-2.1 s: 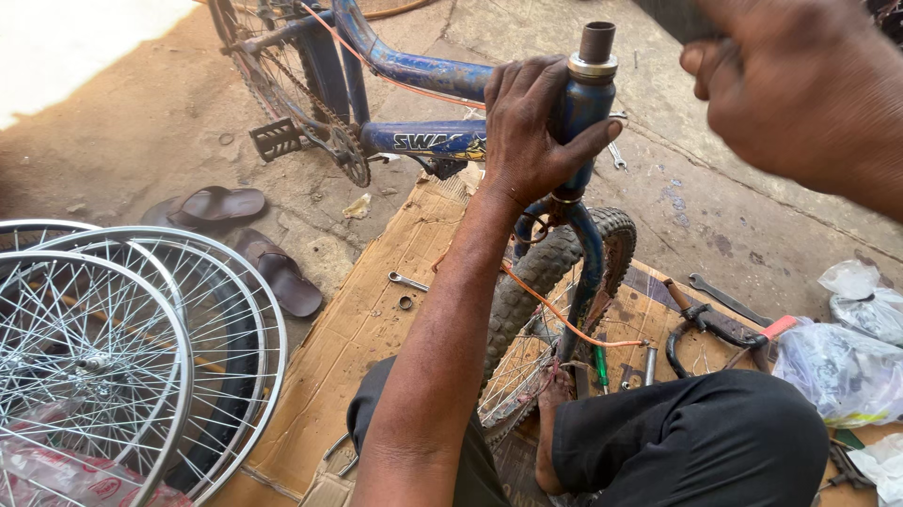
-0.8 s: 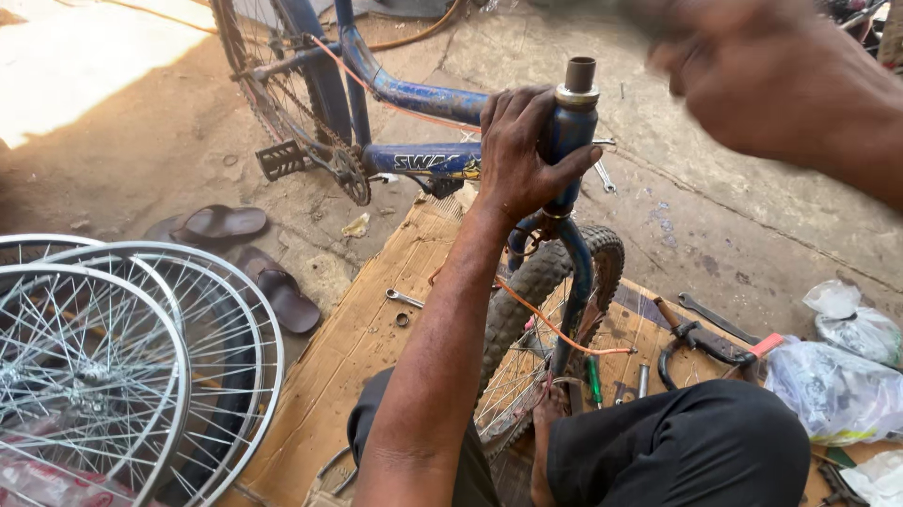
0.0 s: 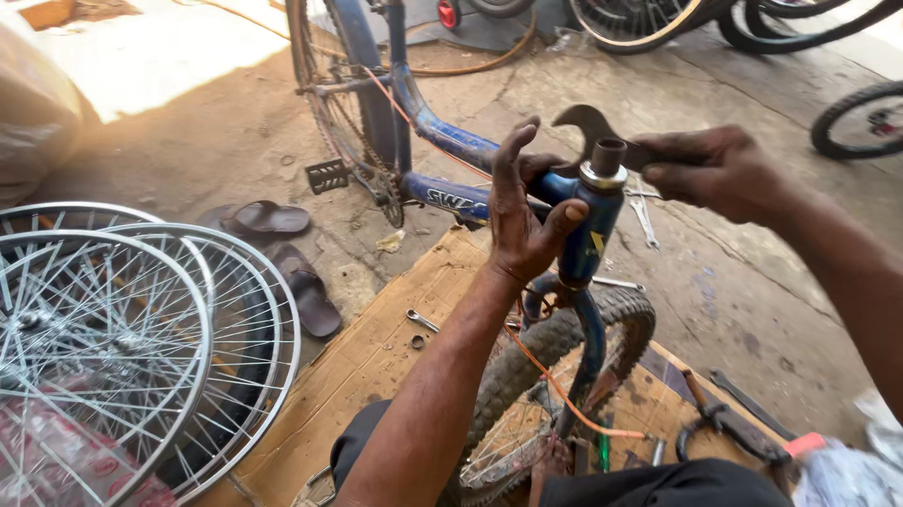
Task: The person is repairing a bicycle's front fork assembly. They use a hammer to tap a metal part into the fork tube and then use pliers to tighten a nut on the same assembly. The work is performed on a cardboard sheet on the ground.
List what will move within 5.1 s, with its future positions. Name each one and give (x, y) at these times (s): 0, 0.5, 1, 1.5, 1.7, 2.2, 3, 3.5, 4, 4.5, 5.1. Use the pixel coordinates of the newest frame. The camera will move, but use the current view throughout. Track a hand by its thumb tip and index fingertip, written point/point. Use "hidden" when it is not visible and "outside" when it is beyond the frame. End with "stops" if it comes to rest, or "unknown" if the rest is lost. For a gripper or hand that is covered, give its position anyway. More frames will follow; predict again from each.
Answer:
blue bicycle frame: (473, 169) (470, 166) (469, 167) (473, 163) (472, 165) (469, 164) (472, 163) (476, 162) (466, 174) (465, 189) (459, 162)
large dark open-end wrench: (635, 152) (640, 136) (637, 151) (689, 106) (633, 146) (701, 112) (771, 79) (644, 156) (698, 367) (655, 458) (655, 458)
front wheel and blue fork: (550, 387) (558, 392) (557, 390) (542, 379) (534, 380) (534, 380) (534, 380) (534, 380) (543, 399) (543, 397) (515, 431)
left hand: (580, 214)/(527, 126) (558, 206)/(512, 119) (553, 198)/(514, 115) (631, 216)/(601, 159) (628, 219)/(603, 146) (628, 221)/(599, 153) (630, 234)/(602, 152) (635, 230)/(604, 149) (628, 205)/(584, 169) (601, 210)/(568, 179) (574, 174)/(548, 150)
right hand: (659, 176)/(645, 149) (653, 158)/(644, 128) (659, 166)/(643, 137) (719, 146)/(714, 125) (719, 176)/(705, 150) (727, 136)/(729, 100) (709, 189)/(713, 155) (725, 200)/(709, 172) (708, 372)/(710, 347) (608, 336)/(592, 289) outside/(566, 452)

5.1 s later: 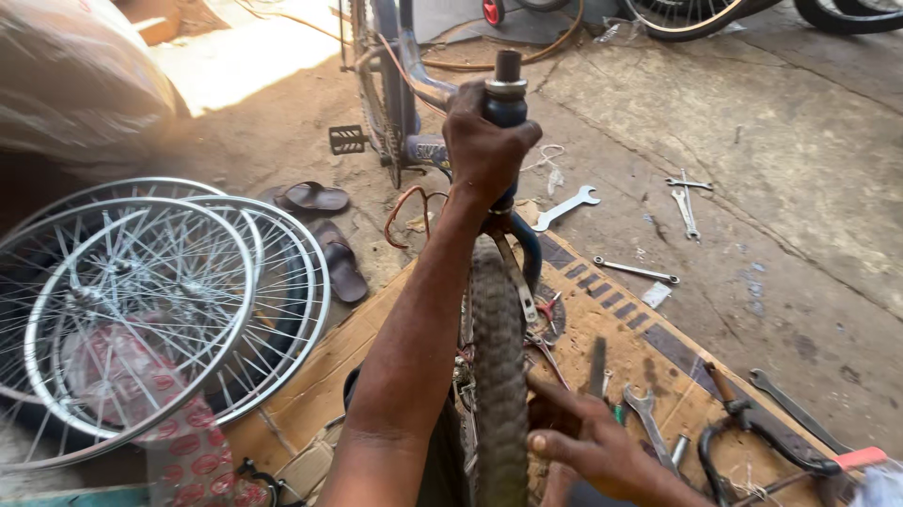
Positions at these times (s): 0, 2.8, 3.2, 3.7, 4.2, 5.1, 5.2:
blue bicycle frame: (430, 113) (511, 118) (512, 88) (456, 66) (411, 88) (410, 82) (411, 76)
large dark open-end wrench: (652, 430) (661, 399) hidden hidden hidden (548, 379) (548, 379)
claw hammer with metal handle: (679, 451) (679, 451) (679, 451) (679, 451) (789, 453) (636, 113) (624, 77)
front wheel and blue fork: (498, 373) (549, 310) (544, 324) (511, 355) (476, 355) (479, 330) (479, 330)
left hand: (531, 124)/(508, 103) (495, 82)/(488, 85) (531, 110)/(504, 65) (516, 129)/(465, 78) (428, 109)/(450, 93) (426, 109)/(455, 100) (429, 108)/(456, 100)
right hand: (538, 433)/(525, 380) (664, 411)/(665, 412) (650, 503)/(641, 490) (642, 437)/(637, 433) (659, 400)/(656, 395) (587, 97)/(590, 94) (589, 86)/(589, 82)

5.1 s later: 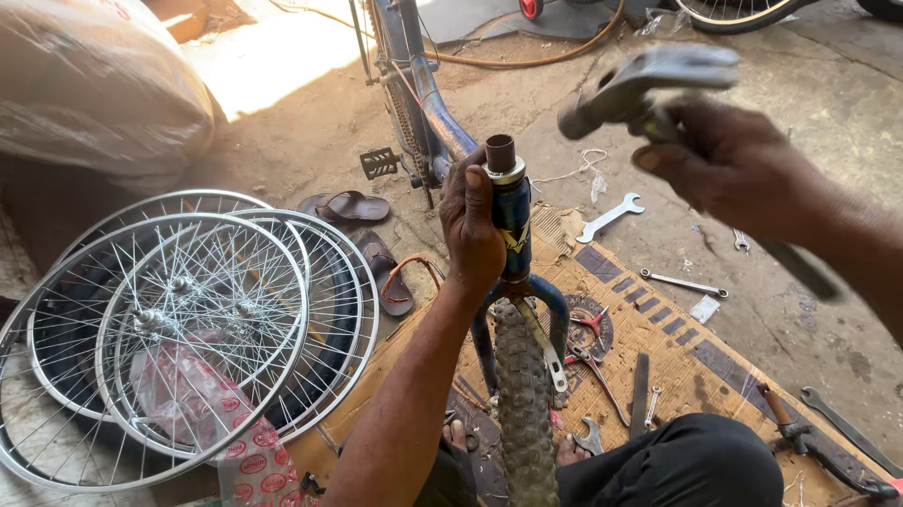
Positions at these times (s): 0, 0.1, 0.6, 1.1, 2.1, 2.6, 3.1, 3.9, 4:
blue bicycle frame: (451, 141) (452, 135) (449, 136) (451, 133) (456, 118) (453, 121) (453, 118) (452, 118) (449, 125)
claw hammer with metal handle: (713, 183) (700, 143) (694, 55) (689, 125) (705, 113) (702, 127) (741, 77) (681, 164) (660, 195)
left hand: (470, 172)/(499, 153) (473, 171)/(501, 154) (467, 174)/(499, 153) (466, 176)/(497, 153) (465, 180)/(476, 148) (458, 180)/(474, 148) (462, 178)/(483, 148) (508, 183)/(495, 151) (531, 187)/(501, 152)
right hand: (648, 149)/(650, 139) (651, 138)/(649, 126) (632, 125)/(624, 90) (636, 123)/(614, 96) (597, 134)/(589, 121) (600, 137)/(579, 116) (622, 92)/(608, 66) (633, 160)/(630, 130) (630, 192)/(630, 164)

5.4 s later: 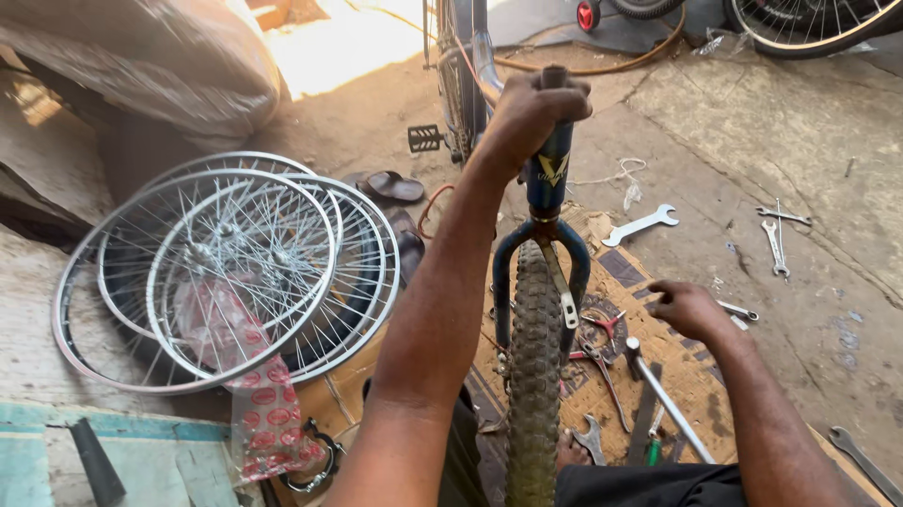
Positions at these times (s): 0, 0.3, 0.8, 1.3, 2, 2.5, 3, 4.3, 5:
blue bicycle frame: (487, 87) (494, 91) (500, 79) (491, 78) (497, 66) (492, 69) (503, 87) (499, 111) (497, 115)
front wheel and blue fork: (536, 366) (541, 368) (530, 355) (531, 346) (532, 338) (530, 342) (532, 344) (529, 360) (514, 356)
silver headset ring nut: hidden hidden (553, 94) (550, 97) (545, 87) (545, 87) (545, 87) (545, 87) (534, 94)
left hand: (585, 109)/(584, 99) (590, 108)/(573, 120) (533, 95)/(561, 84) (555, 94)/(562, 86) (480, 73)/(543, 90) (477, 76)/(544, 87) (583, 168)/(519, 128) (581, 208)/(563, 199) (586, 205)/(564, 196)
right hand: (654, 314)/(652, 290) (616, 291)/(617, 264) (567, 244)/(571, 213) (560, 252)/(562, 221) (561, 251)/(562, 221) (559, 251)/(563, 222) (564, 255)/(559, 226) (579, 257)/(573, 238) (571, 100)/(553, 58)

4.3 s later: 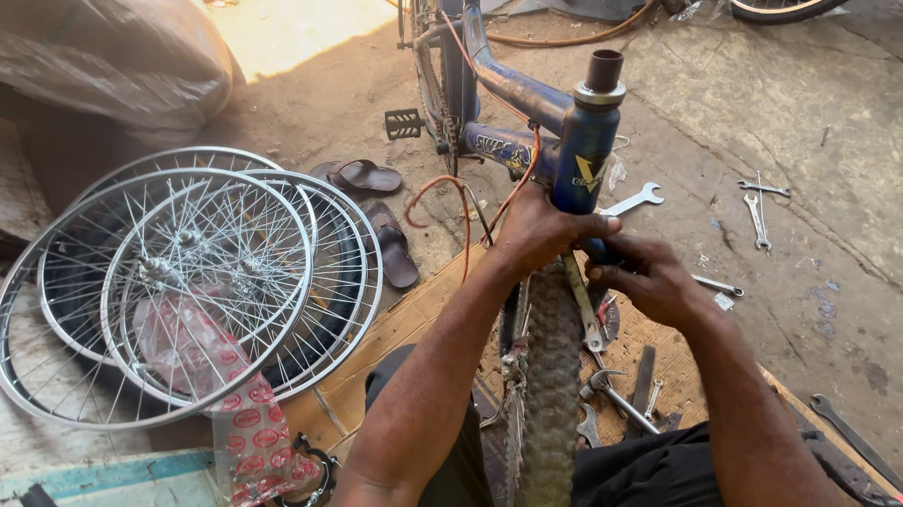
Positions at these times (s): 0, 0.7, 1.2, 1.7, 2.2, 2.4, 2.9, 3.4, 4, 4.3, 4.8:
silver headset ring nut: (600, 93) (582, 103) (579, 99) (574, 100) (568, 102) (576, 100) (576, 100) (577, 99) (590, 105) (582, 103) (578, 120)
left hand: (612, 224)/(586, 210) (620, 221)/(586, 207) (620, 218)/(584, 201) (620, 216)/(582, 199) (617, 213)/(583, 203) (618, 215)/(581, 210) (616, 215)/(584, 212) (617, 215)/(582, 212) (620, 221)/(584, 211) (618, 212)/(573, 216) (593, 227)/(572, 229)
right hand: (600, 270)/(590, 248) (613, 107)/(589, 55) (588, 107)/(584, 59) (581, 101)/(594, 57) (587, 99)/(578, 57) (586, 103)/(593, 57) (580, 96)/(590, 53) (589, 102)/(578, 65) (604, 82)/(603, 66) (600, 99)/(591, 84) (599, 114)/(570, 76)

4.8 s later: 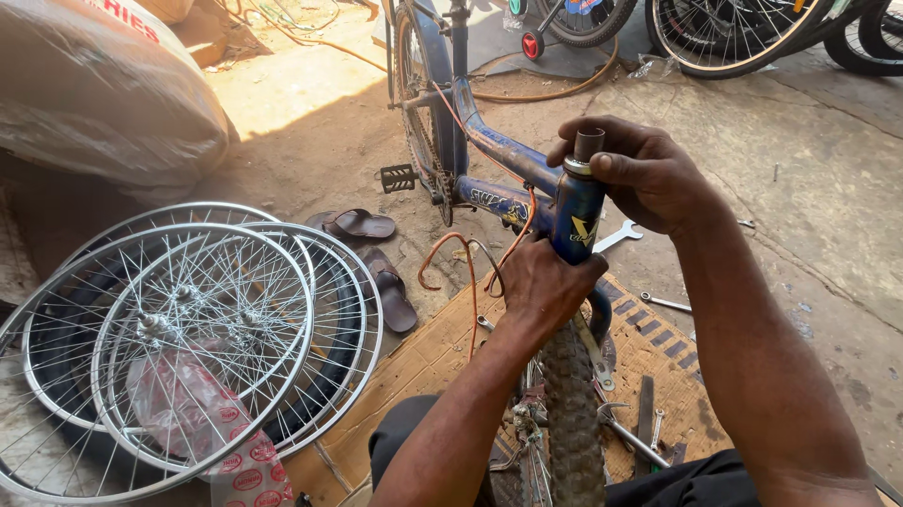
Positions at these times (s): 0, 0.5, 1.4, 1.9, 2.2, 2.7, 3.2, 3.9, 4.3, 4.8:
blue bicycle frame: (508, 166) (513, 178) (502, 162) (509, 166) (510, 165) (502, 161) (500, 159) (504, 171) (480, 170) (471, 146)
front wheel and blue fork: (562, 415) (558, 412) (558, 409) (562, 411) (563, 413) (562, 407) (556, 404) (558, 422) (539, 417) (598, 363)
left hand: (596, 260)/(575, 262) (602, 265)/(577, 265) (593, 257)/(568, 259) (594, 260)/(568, 263) (592, 260)/(568, 264) (595, 252)/(566, 265) (592, 250)/(565, 262) (590, 253)/(552, 267) (580, 190)/(545, 141) (572, 146)/(547, 114)
right hand: (598, 161)/(568, 130) (616, 163)/(583, 133) (595, 160)/(560, 130) (593, 165)/(562, 129) (565, 176)/(546, 144) (533, 155)/(547, 147) (539, 161)/(547, 161) (559, 201)/(583, 176) (548, 483)/(560, 434) (654, 367)/(677, 312)

